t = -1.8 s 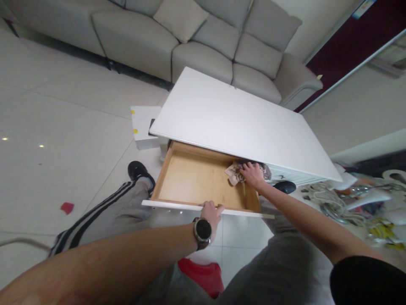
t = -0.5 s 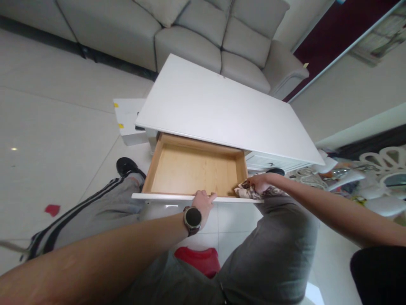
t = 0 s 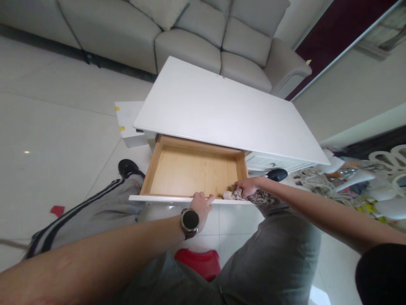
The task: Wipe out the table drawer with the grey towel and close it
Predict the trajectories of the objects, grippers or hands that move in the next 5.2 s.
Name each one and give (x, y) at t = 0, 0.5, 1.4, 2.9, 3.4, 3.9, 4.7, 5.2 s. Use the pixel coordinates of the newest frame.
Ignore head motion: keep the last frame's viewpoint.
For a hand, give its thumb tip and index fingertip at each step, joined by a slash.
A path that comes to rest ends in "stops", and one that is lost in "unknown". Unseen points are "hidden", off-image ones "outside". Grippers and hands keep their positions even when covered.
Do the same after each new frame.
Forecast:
grey patterned towel: (252, 195) (241, 194) (241, 195) (172, 177) (196, 160) (213, 165) (160, 158) (157, 154)
right hand: (245, 197)/(240, 196) (231, 199)/(226, 196) (237, 199)/(232, 196) (175, 176)/(171, 174) (195, 175)/(191, 166) (210, 166)/(210, 158) (160, 156)/(159, 146) (159, 159)/(152, 148)

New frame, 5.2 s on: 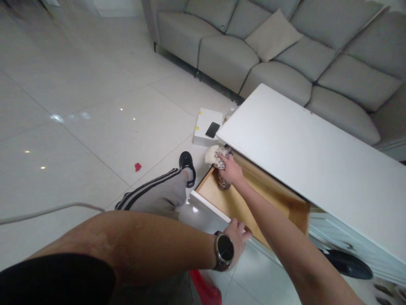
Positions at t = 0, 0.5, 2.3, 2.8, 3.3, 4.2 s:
grey patterned towel: (219, 163) (199, 183) (211, 197) (260, 229) (299, 252) (247, 227)
left hand: (236, 249)/(237, 247) (237, 244)/(241, 246) (247, 241)/(252, 242) (255, 257)/(265, 254) (254, 235)/(256, 235) (243, 203)/(245, 195)
right hand: (219, 168)/(217, 156) (204, 195)/(198, 184) (215, 197)/(206, 191) (267, 242)/(257, 237) (309, 271)/(299, 259) (234, 236)/(223, 223)

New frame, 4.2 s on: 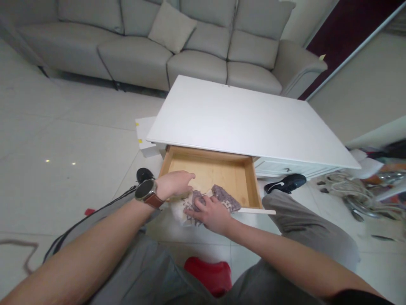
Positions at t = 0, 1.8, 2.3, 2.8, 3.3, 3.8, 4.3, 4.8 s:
grey patterned towel: (206, 203) (265, 183) (268, 184) (272, 186) (213, 179) (219, 177) (210, 178) (164, 176)
wooden drawer with white front: (209, 182) (207, 170) stops
right hand: (198, 217)/(184, 212) (268, 186)/(268, 183) unknown

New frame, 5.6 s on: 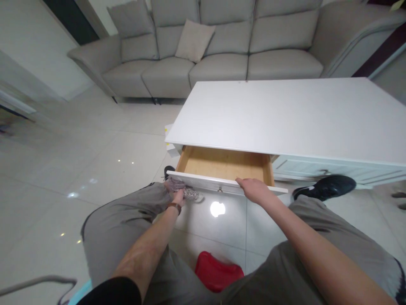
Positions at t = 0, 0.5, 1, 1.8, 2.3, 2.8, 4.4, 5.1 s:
grey patterned towel: (183, 189) (222, 199) (187, 186) (216, 192) (229, 198) (212, 194) hidden (233, 198)
left hand: (188, 191)/(187, 185) (224, 203)/(222, 197) (191, 184)/(187, 182) (224, 199)/(220, 194) (224, 197)/(226, 192) (211, 190)/(208, 187) unknown
right hand: (245, 185)/(239, 185) (246, 186)/(238, 184) (247, 186)/(238, 183) (248, 186)/(238, 182) (246, 186)/(238, 182) (248, 186)/(239, 183) (259, 184)/(254, 184) (256, 183)/(253, 184)

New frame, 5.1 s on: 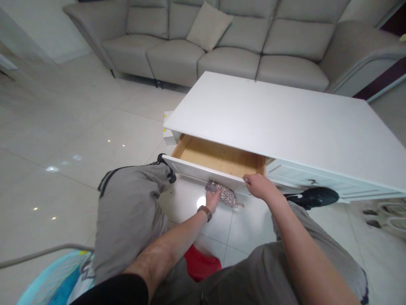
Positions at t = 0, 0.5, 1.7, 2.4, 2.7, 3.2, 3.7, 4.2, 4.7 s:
grey patterned towel: (223, 194) (204, 187) (217, 195) (174, 147) (177, 161) (241, 178) (216, 171) (173, 158) (217, 166)
left hand: (221, 190)/(218, 189) (199, 183)/(197, 181) (218, 192)/(216, 189) (182, 154)/(178, 153) (201, 162)/(200, 157) (267, 190)/(267, 182) (237, 182)/(234, 173) (188, 158)/(184, 158) (203, 146)/(212, 152)
right hand: (249, 182)/(245, 183) (247, 182)/(244, 183) (240, 173)/(242, 180) (239, 175)/(243, 182) (249, 183)/(247, 178) (277, 169)/(274, 167) (265, 166)/(263, 167) (246, 184)/(243, 179) (246, 168)/(237, 160)

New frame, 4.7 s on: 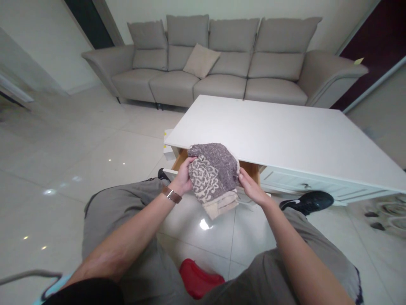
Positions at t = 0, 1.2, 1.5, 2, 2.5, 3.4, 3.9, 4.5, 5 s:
grey patterned towel: (213, 175) (224, 178) (220, 186) (220, 198) (215, 194) (237, 136) (253, 143) stops
left hand: (199, 159)/(207, 163) (198, 175)/(213, 163) (197, 176)/(206, 171) (198, 179)/(199, 175) (200, 179)/(197, 182) (184, 138)/(184, 137) (187, 160)/(190, 161) (188, 177)/(185, 181) (194, 170)/(192, 171)
right hand: (237, 175)/(230, 169) (224, 184)/(233, 171) (223, 187)/(228, 178) (223, 189)/(223, 179) (221, 189)/(223, 177) (237, 134)/(241, 127) (254, 161)/(262, 159) (239, 184)/(237, 184) (237, 176)/(234, 168)

